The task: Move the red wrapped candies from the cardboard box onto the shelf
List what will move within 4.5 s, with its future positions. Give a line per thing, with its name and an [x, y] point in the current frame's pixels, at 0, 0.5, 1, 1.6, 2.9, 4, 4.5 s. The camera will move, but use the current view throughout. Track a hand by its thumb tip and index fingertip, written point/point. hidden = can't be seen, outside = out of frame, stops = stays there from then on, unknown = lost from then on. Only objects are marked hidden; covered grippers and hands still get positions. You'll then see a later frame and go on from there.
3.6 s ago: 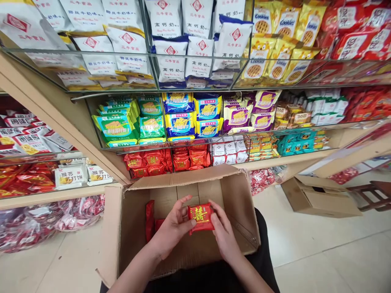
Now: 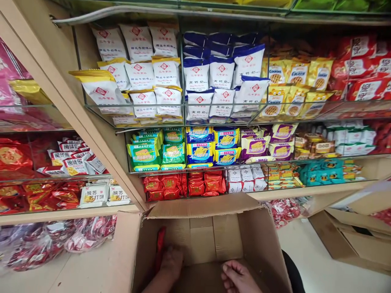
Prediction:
red wrapped candy: [191, 258] [215, 260] [219, 246] [216, 259] hidden hidden hidden
left hand: [177, 264]/[181, 256] [215, 242]/[217, 244] [207, 238]/[210, 238] [224, 262]/[221, 247] [202, 175]/[202, 173] [172, 260]/[178, 245] [178, 234]/[180, 235]
right hand: [222, 265]/[225, 273] [220, 237]/[220, 251] [227, 247]/[226, 252] [229, 255]/[226, 258] [223, 258]/[224, 266] [219, 264]/[222, 270] [219, 256]/[221, 262]

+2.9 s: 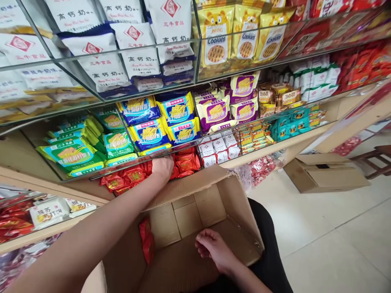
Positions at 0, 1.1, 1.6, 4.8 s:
red wrapped candy: [144, 230] [145, 226] hidden [182, 251]
left hand: [168, 161]/[169, 159] [152, 251]/[159, 234] [158, 224]/[161, 224] unknown
right hand: [198, 236]/[201, 241] [195, 241]/[200, 244] [195, 234]/[200, 237] [181, 236]/[182, 245]

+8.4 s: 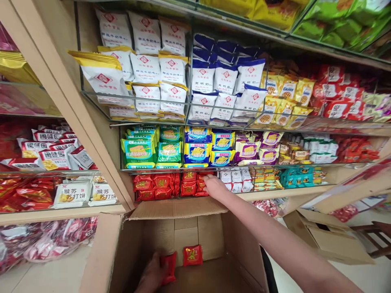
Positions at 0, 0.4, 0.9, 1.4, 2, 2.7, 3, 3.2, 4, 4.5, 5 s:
red wrapped candy: [169, 267] [169, 268] [170, 268] [170, 267] [188, 270] [199, 268] [215, 250] [210, 266] [223, 211] [208, 176] hidden
left hand: [166, 263]/[164, 254] [166, 268]/[167, 258] [165, 268]/[167, 257] [165, 268]/[165, 255] [191, 261]/[190, 251] [186, 243]/[183, 258] [195, 241]/[199, 240] [198, 245]/[207, 241] [214, 215]/[213, 211] [200, 175]/[202, 174] [196, 168]/[197, 162]
right hand: [205, 187]/[204, 180] [203, 185]/[202, 179] [205, 190]/[203, 179] [209, 185]/[208, 181] [192, 255]/[191, 248] [202, 253]/[202, 257] [213, 263]/[207, 249] outside/[208, 283] [233, 246]/[226, 255] [223, 258]/[221, 266] [221, 256]/[220, 266]

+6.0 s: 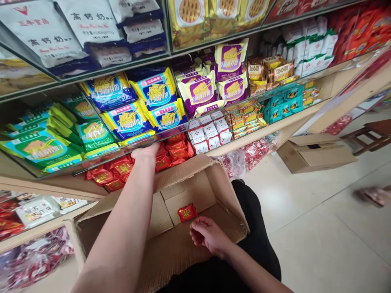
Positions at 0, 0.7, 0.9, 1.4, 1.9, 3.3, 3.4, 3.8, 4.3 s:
red wrapped candy: [187, 212] [183, 214] [182, 217] [181, 220] [182, 220] [173, 156] [172, 157] [168, 160] hidden
left hand: [133, 144]/[153, 127] [137, 180]/[144, 177] [163, 226]/[170, 229] [163, 220]/[168, 227] [155, 222]/[164, 232] unknown
right hand: [192, 223]/[194, 228] [184, 221]/[183, 213] [185, 222]/[181, 212] [174, 221]/[178, 221] [184, 208]/[185, 221] [153, 149]/[158, 143] [153, 149]/[158, 142] [146, 158]/[153, 155] [116, 176]/[121, 170]

